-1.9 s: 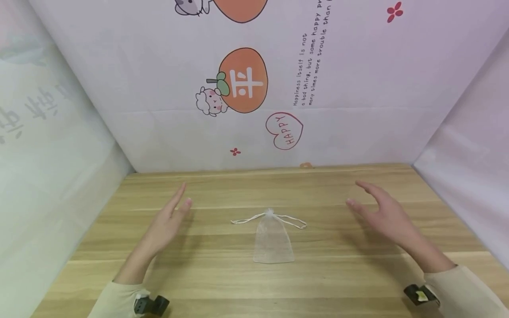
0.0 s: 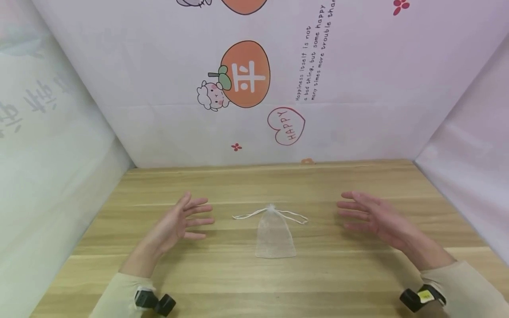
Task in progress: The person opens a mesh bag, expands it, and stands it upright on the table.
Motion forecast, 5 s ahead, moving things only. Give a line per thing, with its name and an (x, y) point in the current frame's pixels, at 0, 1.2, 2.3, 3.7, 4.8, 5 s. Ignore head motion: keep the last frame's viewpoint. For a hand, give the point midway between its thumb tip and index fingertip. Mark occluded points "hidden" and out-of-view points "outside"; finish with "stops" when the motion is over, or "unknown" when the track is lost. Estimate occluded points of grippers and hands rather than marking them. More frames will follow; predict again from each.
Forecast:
white mesh drawstring bag: (274, 235) (274, 235) (274, 235) (276, 231) (282, 227) (284, 224)
left hand: (205, 197) (239, 210) (256, 211) (258, 213) stops
right hand: (353, 196) (328, 209) (308, 214) (290, 220) (295, 219) (297, 216)

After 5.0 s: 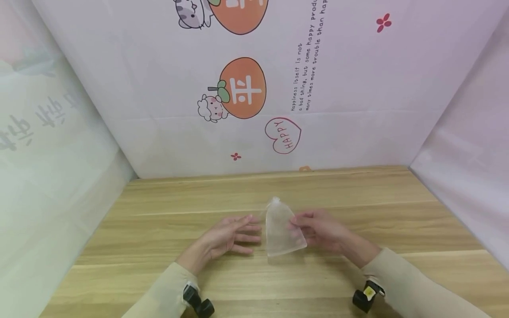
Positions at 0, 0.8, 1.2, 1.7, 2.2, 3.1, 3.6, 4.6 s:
white mesh drawstring bag: (282, 230) (278, 217) (275, 217) (273, 220) (273, 220) (271, 223) (270, 223) (270, 219)
left hand: (260, 220) (268, 203) (273, 201) (274, 201) (273, 200) stops
right hand: (295, 221) (294, 214) (293, 216) (290, 219) (289, 201) (282, 202) stops

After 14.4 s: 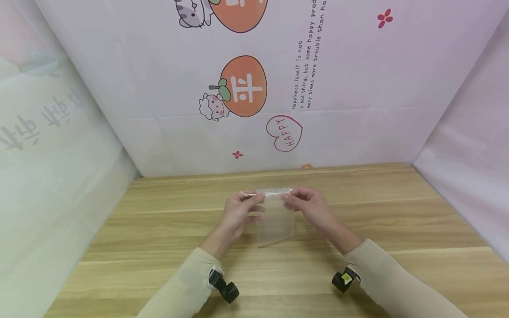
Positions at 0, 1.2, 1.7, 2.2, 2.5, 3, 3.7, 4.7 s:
left hand: (268, 195) (267, 193) (265, 196) (269, 193) (272, 204) (272, 206) (268, 205) (266, 206)

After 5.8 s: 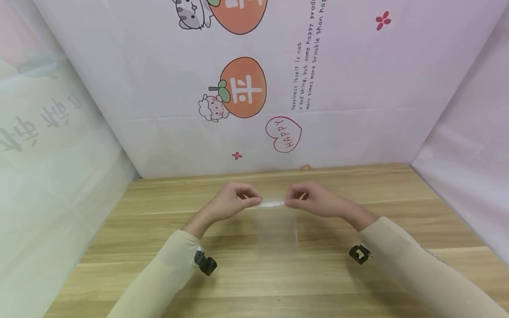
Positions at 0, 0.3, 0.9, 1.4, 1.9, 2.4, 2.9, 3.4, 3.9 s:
white mesh drawstring bag: (277, 229) (275, 227) (278, 223) (274, 223) (274, 224) (275, 219) (274, 216) (276, 216) (272, 209)
left hand: (266, 202) (265, 198) (265, 193) (264, 192) (262, 193) (261, 190) (262, 197) (263, 197) (258, 191)
right hand: (292, 205) (290, 194) (295, 193) (294, 192) (294, 193) (288, 196) stops

